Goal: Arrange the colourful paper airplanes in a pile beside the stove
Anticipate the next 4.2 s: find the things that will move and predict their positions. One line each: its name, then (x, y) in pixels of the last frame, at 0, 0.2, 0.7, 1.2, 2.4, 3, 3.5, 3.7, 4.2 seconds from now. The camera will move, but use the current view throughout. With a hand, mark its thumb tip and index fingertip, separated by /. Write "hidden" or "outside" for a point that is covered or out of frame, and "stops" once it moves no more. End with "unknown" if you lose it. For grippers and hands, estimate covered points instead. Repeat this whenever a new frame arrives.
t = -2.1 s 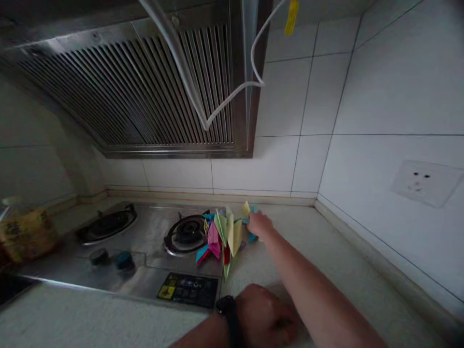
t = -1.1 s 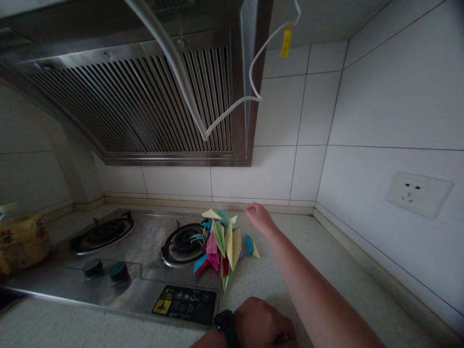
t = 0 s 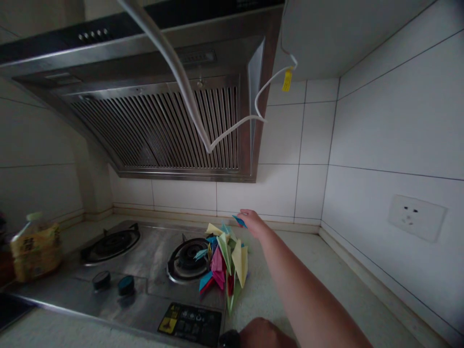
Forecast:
blue and cream paper airplanes: (239, 221) (228, 236) stops
left hand: outside outside outside outside outside outside/(282, 339) outside outside outside
right hand: (237, 215)/(239, 210) (241, 214)/(242, 209) (247, 251)/(246, 244) (251, 248)/(251, 244) outside/(300, 331) outside outside outside outside

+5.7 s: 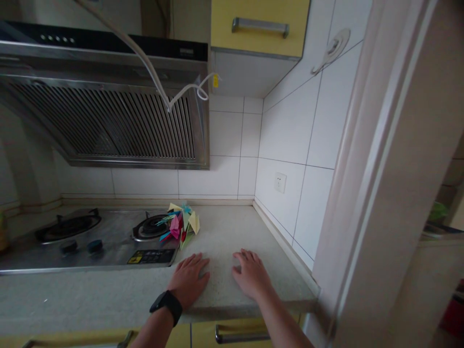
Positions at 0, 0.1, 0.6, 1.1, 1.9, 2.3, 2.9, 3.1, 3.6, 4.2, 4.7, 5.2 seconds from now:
right hand: (236, 267)/(235, 255) (236, 267)/(235, 255) (235, 267)/(235, 255) (236, 266)/(235, 255) (236, 266)/(235, 255) (236, 266)/(234, 255) (230, 275)/(231, 258) (230, 275)/(231, 259) (232, 278)/(230, 261) (231, 269)/(237, 253) (232, 267)/(238, 251) (232, 265)/(241, 246)

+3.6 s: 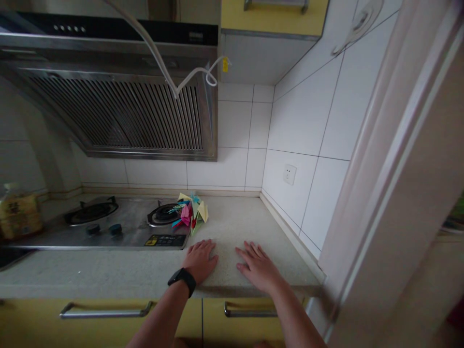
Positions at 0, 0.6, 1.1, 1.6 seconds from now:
right hand: (239, 263)/(237, 248) (238, 255)/(244, 241) (239, 254)/(245, 240) (239, 252)/(248, 235)

